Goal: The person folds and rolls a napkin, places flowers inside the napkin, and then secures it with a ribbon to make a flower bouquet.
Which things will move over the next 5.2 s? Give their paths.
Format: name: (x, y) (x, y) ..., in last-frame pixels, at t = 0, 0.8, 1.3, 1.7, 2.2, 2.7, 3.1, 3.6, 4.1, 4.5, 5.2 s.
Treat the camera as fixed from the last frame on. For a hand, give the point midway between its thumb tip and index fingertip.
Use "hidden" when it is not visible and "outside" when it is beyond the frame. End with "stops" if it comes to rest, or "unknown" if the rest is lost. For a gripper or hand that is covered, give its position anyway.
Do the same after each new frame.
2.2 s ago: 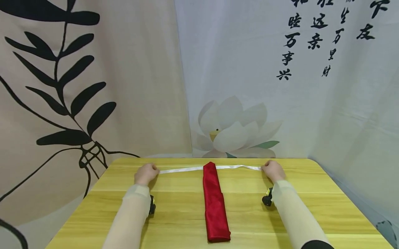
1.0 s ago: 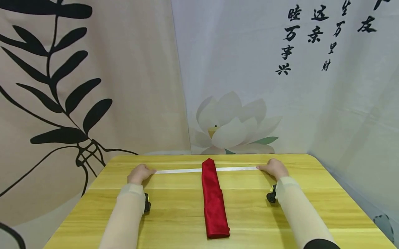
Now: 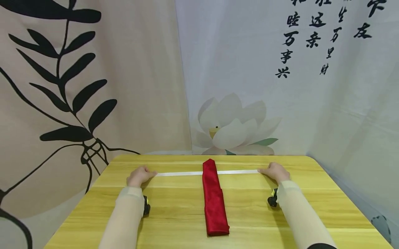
white satin ribbon: (201, 173) (201, 176) (201, 179) (201, 181) (201, 182) stops
left hand: (149, 175) (148, 178) (147, 180) (146, 182) (146, 184) (146, 186) (146, 186) (147, 188) (147, 190) (146, 189) (156, 173)
right hand: (259, 172) (262, 176) (263, 177) (263, 179) (264, 179) (263, 180) (264, 181) (264, 179) (265, 182) (266, 175) (255, 162)

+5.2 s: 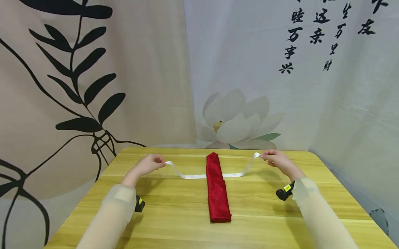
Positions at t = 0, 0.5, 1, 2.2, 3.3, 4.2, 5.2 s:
white satin ribbon: (204, 176) (205, 177) (205, 176) (215, 172) (217, 174) (216, 170) (215, 168)
left hand: (162, 165) (178, 158) (194, 160) (208, 164) (213, 167) (204, 157) (196, 153)
right hand: (257, 156) (243, 153) (227, 161) (211, 167) (214, 165) (223, 161) (227, 164)

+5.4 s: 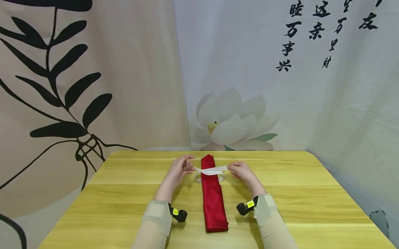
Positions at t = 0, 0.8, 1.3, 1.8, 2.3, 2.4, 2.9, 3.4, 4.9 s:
left hand: (188, 158) (182, 172) (181, 181) (176, 181) (169, 180) (168, 181) (166, 187) (163, 187) (197, 174)
right hand: (223, 168) (225, 169) (226, 172) (232, 175) (240, 174) (241, 175) (244, 176) (250, 179) (215, 172)

